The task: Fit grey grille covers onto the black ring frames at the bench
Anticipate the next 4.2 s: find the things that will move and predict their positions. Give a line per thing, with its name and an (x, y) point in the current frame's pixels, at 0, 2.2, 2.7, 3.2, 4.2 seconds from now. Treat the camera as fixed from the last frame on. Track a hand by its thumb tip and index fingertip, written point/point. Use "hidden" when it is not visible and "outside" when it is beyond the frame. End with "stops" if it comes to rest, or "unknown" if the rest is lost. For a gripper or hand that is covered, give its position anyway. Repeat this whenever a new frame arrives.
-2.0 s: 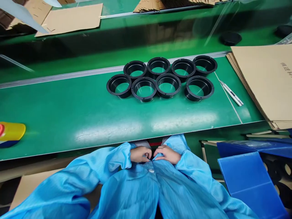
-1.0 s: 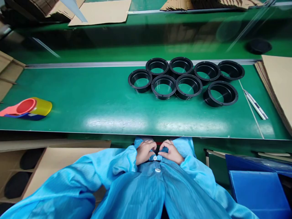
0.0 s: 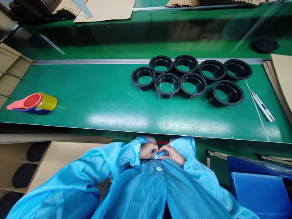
olive waist pouch with black strap: hidden hidden hidden (157, 170) (144, 160)

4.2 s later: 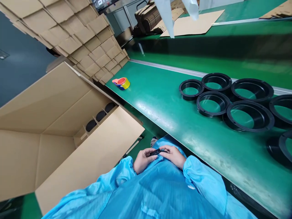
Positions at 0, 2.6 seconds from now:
right hand: (159, 153)/(158, 150) (172, 156)/(172, 155)

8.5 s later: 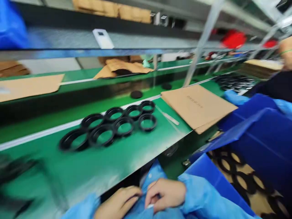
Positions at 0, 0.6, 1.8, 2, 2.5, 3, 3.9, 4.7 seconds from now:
left hand: (140, 202)/(145, 199) (127, 206)/(133, 200) (132, 205)/(132, 204) (131, 202)/(131, 204) (134, 199)/(132, 204) (130, 203)/(133, 204) (127, 209)/(130, 205) (129, 216)/(132, 210)
right hand: outside (134, 206)/(129, 205) (130, 202)/(134, 206) (132, 205)/(134, 203) (134, 200)/(136, 197) (133, 198)/(136, 199) (145, 181)/(144, 179) (125, 211)/(132, 212)

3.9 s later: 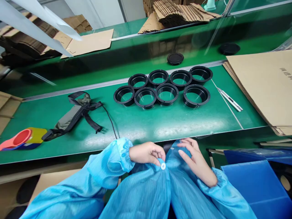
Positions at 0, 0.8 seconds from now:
left hand: (166, 168)/(165, 163) (167, 175)/(169, 170)
right hand: (180, 152)/(177, 149) (162, 168)/(167, 169)

